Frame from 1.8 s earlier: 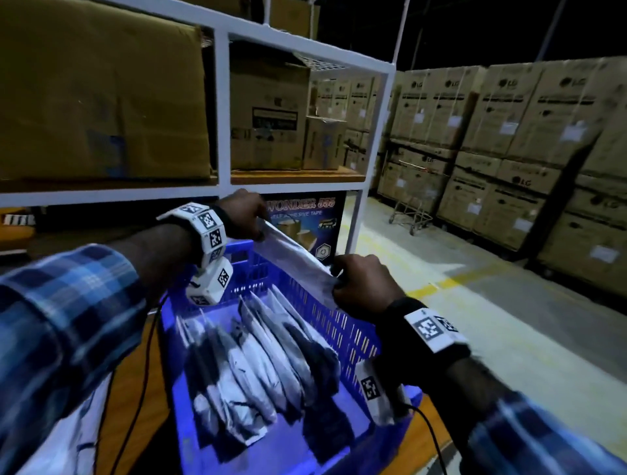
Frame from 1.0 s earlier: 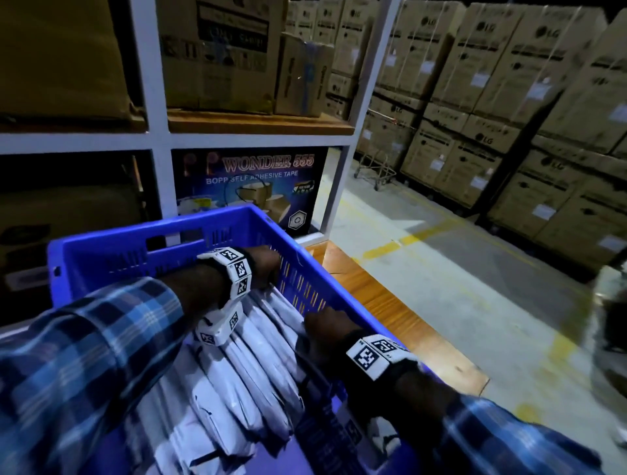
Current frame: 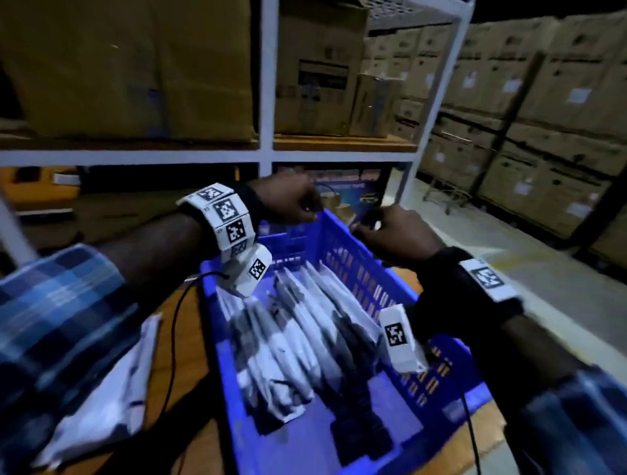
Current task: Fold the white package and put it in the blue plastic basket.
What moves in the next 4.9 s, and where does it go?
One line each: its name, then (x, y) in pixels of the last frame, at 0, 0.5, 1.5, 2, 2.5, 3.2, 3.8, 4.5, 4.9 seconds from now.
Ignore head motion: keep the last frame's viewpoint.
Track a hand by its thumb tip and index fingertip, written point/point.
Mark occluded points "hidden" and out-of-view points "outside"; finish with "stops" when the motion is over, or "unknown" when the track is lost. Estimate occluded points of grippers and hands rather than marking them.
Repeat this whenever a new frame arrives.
white package with black stripe: (122, 382) (122, 382) (95, 349) outside outside outside outside outside outside
left hand: (311, 213)/(318, 210) (3, 444)/(14, 406) outside outside outside outside outside outside outside
right hand: (346, 228)/(355, 234) (1, 385)/(69, 350) (74, 397)/(117, 353) outside outside outside outside outside outside

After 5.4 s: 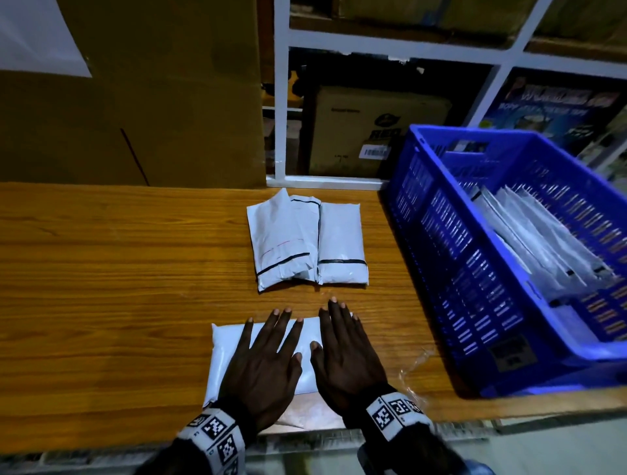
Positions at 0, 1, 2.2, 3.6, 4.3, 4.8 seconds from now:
white package with black stripe: (286, 357) (288, 357) (285, 357) (277, 313) (289, 355) (289, 355)
left hand: (297, 355)/(297, 326) (272, 355)/(269, 326) (258, 348)/(254, 319) (233, 327)/(238, 313) (255, 356)/(252, 329) (257, 362)/(255, 330)
right hand: (318, 344)/(327, 313) (302, 353)/(307, 319) (302, 352)/(309, 320) (344, 331)/(339, 311) (271, 359)/(272, 336) (274, 355)/(276, 328)

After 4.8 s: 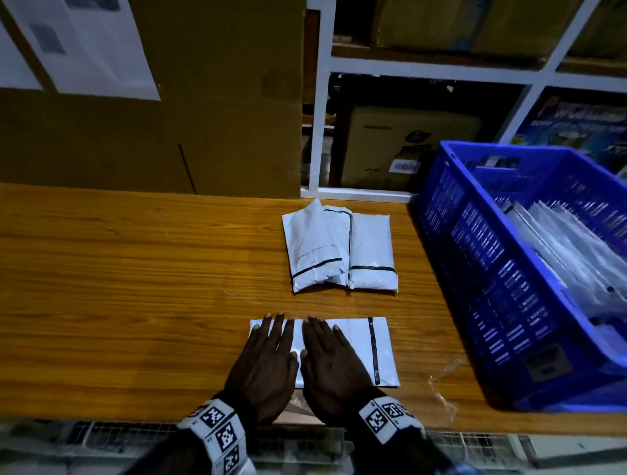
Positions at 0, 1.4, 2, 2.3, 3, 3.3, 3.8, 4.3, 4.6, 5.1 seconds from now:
white package with black stripe: (321, 353) (320, 352) (317, 352) (319, 353) (316, 352) (313, 343) (338, 295) (620, 168) outside outside
left hand: (292, 356)/(289, 327) (310, 353)/(307, 329) (281, 346)/(272, 319) (310, 362)/(312, 331) (271, 399)/(281, 354) (262, 387)/(284, 349) (283, 283)/(307, 274) (531, 121)/(539, 117) outside outside
right hand: (308, 351)/(309, 327) (323, 346)/(323, 326) (353, 347)/(358, 317) (326, 357)/(329, 331) (357, 382)/(348, 351) (352, 376)/(347, 354) (387, 333)/(381, 304) outside outside outside

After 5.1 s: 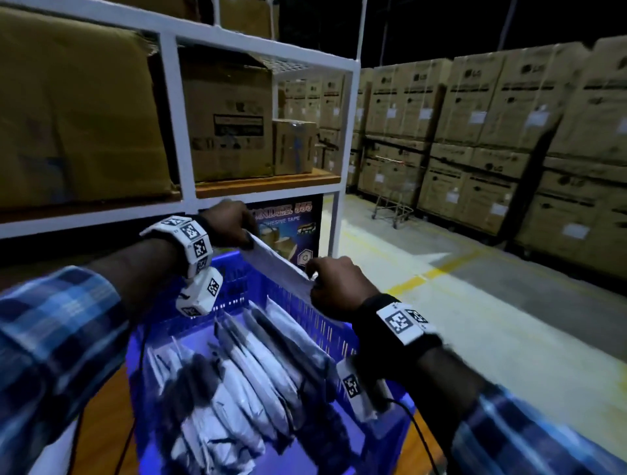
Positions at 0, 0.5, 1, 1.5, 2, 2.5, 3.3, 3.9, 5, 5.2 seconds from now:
white package with black stripe: (279, 268) (290, 299) (290, 334) (288, 346) (287, 331) (287, 331) hidden hidden hidden hidden
left hand: (247, 247)/(256, 243) (274, 286)/(280, 282) (282, 313)/(279, 312) (279, 314)/(272, 320) (285, 303)/(268, 312) (202, 271)/(210, 260) outside outside outside outside
right hand: (315, 284)/(307, 277) (313, 308)/(310, 304) (296, 350)/(304, 348) (277, 355)/(295, 366) (277, 345)/(305, 348) (208, 288)/(244, 289) outside outside outside outside

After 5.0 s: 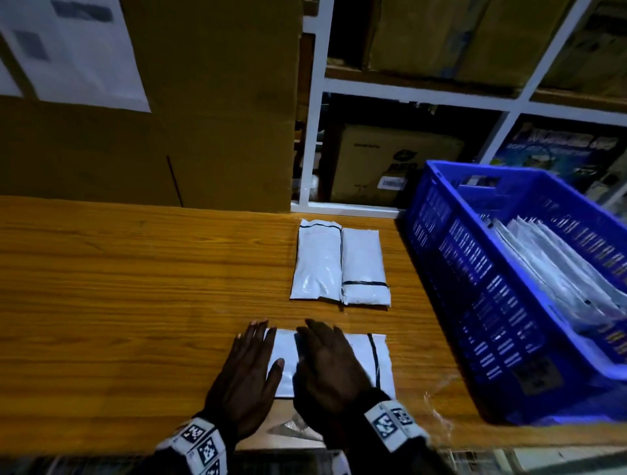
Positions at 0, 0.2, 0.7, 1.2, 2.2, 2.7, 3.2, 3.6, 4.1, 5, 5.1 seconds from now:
white package with black stripe and red marks: (321, 364) (327, 368) (322, 366) (320, 365) (319, 366) (322, 366) (319, 366) (320, 366) (315, 366) (309, 393) (309, 394)
left hand: (280, 361)/(275, 327) (276, 361)/(275, 332) (295, 349)/(290, 331) (303, 356)/(302, 337) (332, 362)/(327, 339) (295, 371)/(297, 334) (311, 364)/(310, 335) (287, 359)/(284, 325) (315, 367)/(310, 338) (301, 390)/(298, 363) (301, 388)/(297, 362)
right hand: (302, 365)/(299, 334) (296, 380)/(293, 346) (310, 362)/(312, 336) (315, 360)/(317, 334) (342, 357)/(348, 326) (310, 383)/(312, 347) (319, 360)/(320, 334) (354, 358)/(360, 328) (329, 364)/(337, 334) (310, 398)/(313, 373) (312, 397)/(314, 369)

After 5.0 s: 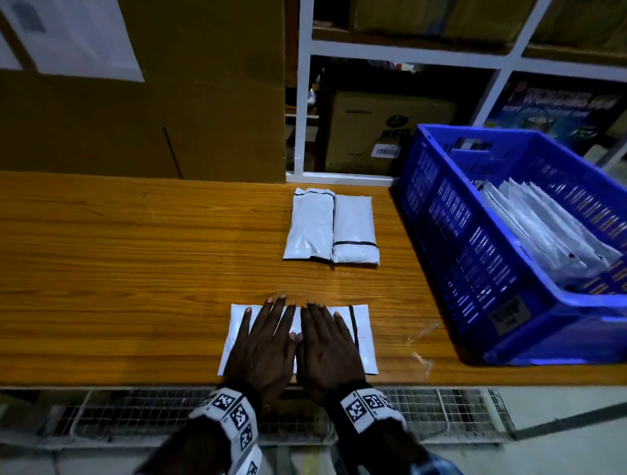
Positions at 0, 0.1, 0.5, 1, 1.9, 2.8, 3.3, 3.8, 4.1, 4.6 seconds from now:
left hand: (291, 335)/(290, 315) (291, 334)/(289, 313) (254, 335)/(244, 300) (279, 348)/(271, 298) (255, 363)/(258, 329) (276, 345)/(277, 323) (288, 341)/(288, 316) (305, 342)/(306, 317) (314, 344)/(316, 317) (292, 338)/(295, 315)
right hand: (300, 342)/(304, 324) (301, 341)/(305, 319) (353, 339)/(354, 304) (344, 353)/(344, 323) (300, 366)/(302, 343) (297, 334)/(307, 324) (304, 327)/(314, 316) (323, 327)/(330, 302) (332, 331)/(341, 309) (306, 340)/(310, 317)

